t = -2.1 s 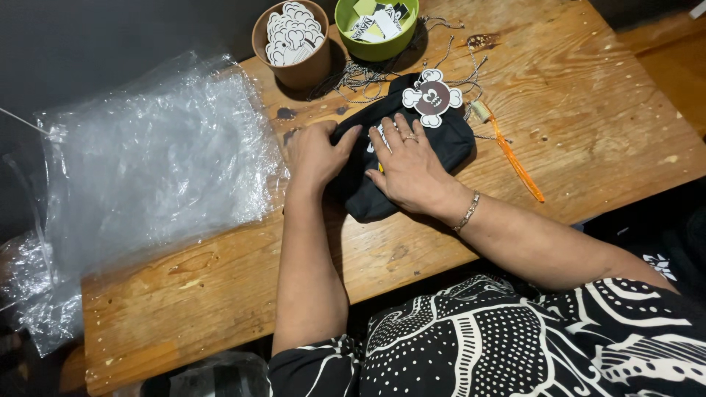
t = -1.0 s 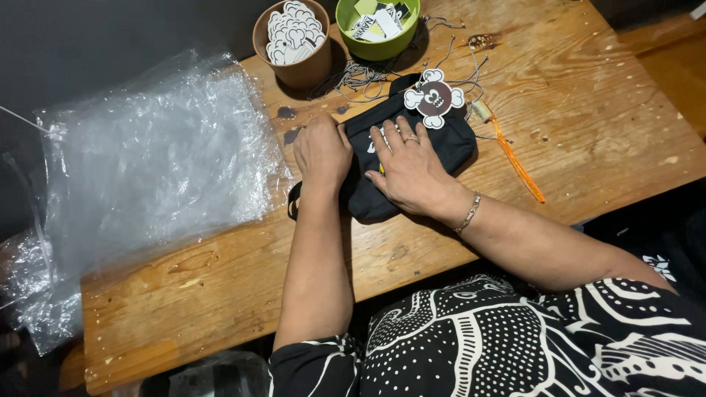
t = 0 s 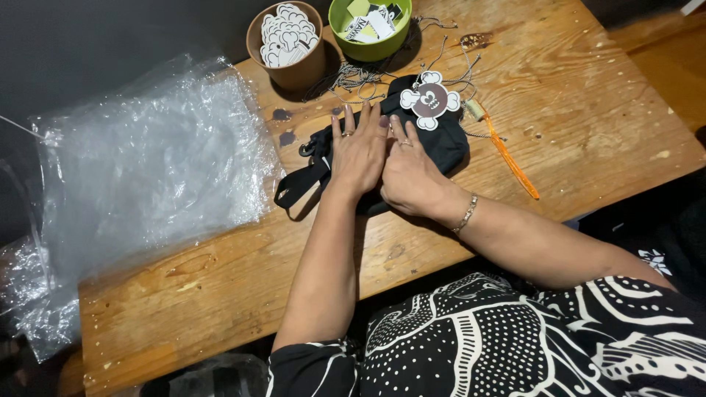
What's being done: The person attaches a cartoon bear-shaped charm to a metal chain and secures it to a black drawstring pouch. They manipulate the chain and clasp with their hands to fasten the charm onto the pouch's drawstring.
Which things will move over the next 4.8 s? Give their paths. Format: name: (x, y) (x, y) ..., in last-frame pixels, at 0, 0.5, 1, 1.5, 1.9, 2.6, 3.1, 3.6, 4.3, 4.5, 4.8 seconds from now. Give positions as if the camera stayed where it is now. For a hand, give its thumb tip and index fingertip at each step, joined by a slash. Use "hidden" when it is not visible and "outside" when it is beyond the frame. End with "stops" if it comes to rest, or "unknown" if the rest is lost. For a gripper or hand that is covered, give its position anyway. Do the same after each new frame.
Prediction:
black and white CHIPIND sticker: hidden hidden hidden hidden hidden hidden hidden hidden hidden (379, 14) (388, 102)
left hand: (386, 121)/(376, 107) (393, 132)/(379, 107) (401, 138)/(379, 107) (394, 135)/(379, 107) (389, 130)/(379, 108) stops
right hand: (385, 184)/(390, 155) (389, 182)/(393, 159) (409, 136)/(426, 123) (399, 150)/(414, 143) (387, 178)/(397, 181) (389, 180)/(400, 181) (408, 53)/(414, 56) (360, 37)/(381, 14) unknown

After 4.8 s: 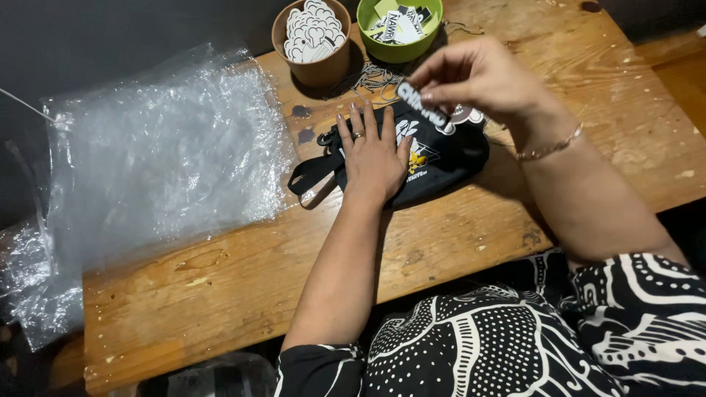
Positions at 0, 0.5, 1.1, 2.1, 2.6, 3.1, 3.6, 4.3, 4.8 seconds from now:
black and white CHIPIND sticker: (422, 105) (415, 134) (419, 173) (424, 174) stops
left hand: (409, 136)/(388, 107) (376, 117)/(386, 119) (364, 109)/(382, 120) (367, 118)/(345, 113) (395, 113)/(377, 97) (412, 140)/(391, 111) (423, 143)/(388, 111) (415, 140)/(385, 111) (405, 141)/(383, 111)
right hand: (421, 100)/(411, 83) (415, 131)/(410, 119) (414, 168)/(413, 168) (442, 91)/(444, 89) (436, 169)/(445, 164) (427, 174)/(435, 174) (445, 169)/(449, 167) (430, 171)/(422, 169) (431, 173)/(422, 172)

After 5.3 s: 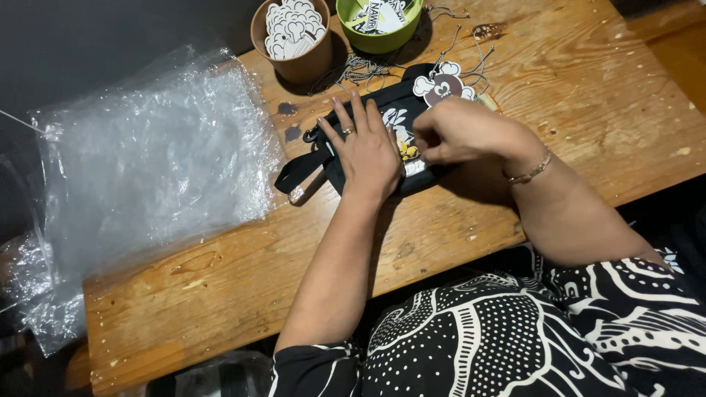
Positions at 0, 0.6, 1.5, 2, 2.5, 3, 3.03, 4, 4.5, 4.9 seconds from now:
black pouch with cartoon print and hang tag: (398, 136) (394, 142) (418, 153) (421, 141) stops
black and white CHIPIND sticker: (415, 167) (415, 167) (440, 178) (444, 170) (443, 166) (441, 168) (441, 168) (434, 175) stops
left hand: (390, 127)/(370, 101) (348, 115)/(314, 121) (363, 129)/(355, 119) (327, 92)/(327, 116) (342, 99)/(336, 119) (368, 109)/(353, 137) (369, 110)/(359, 131) (385, 115)/(372, 108) (379, 122)/(368, 97) (373, 121)/(367, 99)
right hand: (425, 158)/(424, 152) (418, 98)/(423, 97) (378, 111)/(373, 105) (391, 95)/(399, 97) (398, 84)/(404, 89) (395, 84)/(402, 92) (395, 84)/(402, 92) (384, 108)/(387, 97) (382, 123)/(378, 99) (377, 119)/(396, 98)

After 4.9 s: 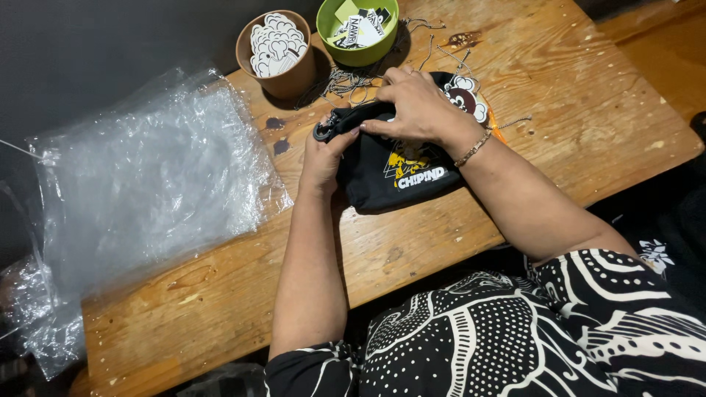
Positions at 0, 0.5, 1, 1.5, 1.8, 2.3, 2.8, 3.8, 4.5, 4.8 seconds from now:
black pouch with cartoon print and hang tag: (404, 147) (399, 148) (395, 146) (388, 150) (385, 147) (381, 156) (386, 157) (387, 160) stops
black and white CHIPIND sticker: (419, 178) (416, 180) (411, 176) (401, 178) (398, 175) (386, 185) (364, 184) (354, 182) (361, 192) (361, 192)
left hand: (357, 131)/(351, 109) (354, 129)/(338, 124) (344, 126)/(318, 119) (336, 126)/(331, 128) (332, 123)/(316, 115) (328, 129)/(320, 136) (334, 118)/(321, 118) (349, 124)/(336, 113) (374, 137)/(363, 112) (375, 136)/(364, 113)
right hand: (361, 128)/(380, 107) (367, 120)/(394, 118) (361, 121)/(369, 108) (353, 125)/(357, 113) (354, 120)/(357, 112) (360, 132)/(352, 117) (373, 125)/(371, 111) (385, 133)/(379, 104) (413, 190)/(385, 88) (417, 193)/(390, 90)

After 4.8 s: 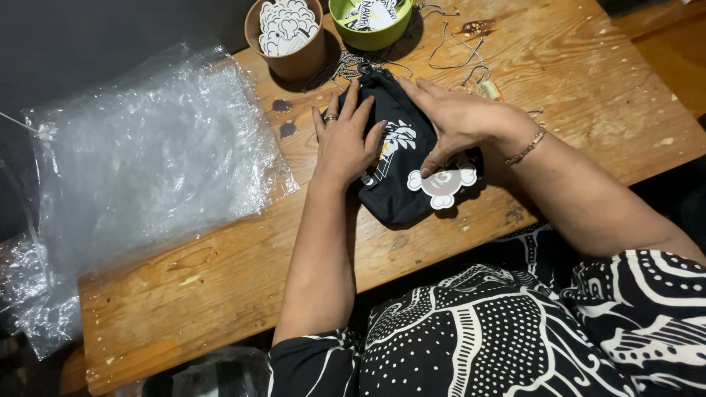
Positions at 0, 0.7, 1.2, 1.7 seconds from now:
right hand: (424, 182)/(401, 77) (418, 196)/(390, 105) (401, 117)/(408, 70) (373, 97)/(364, 65)

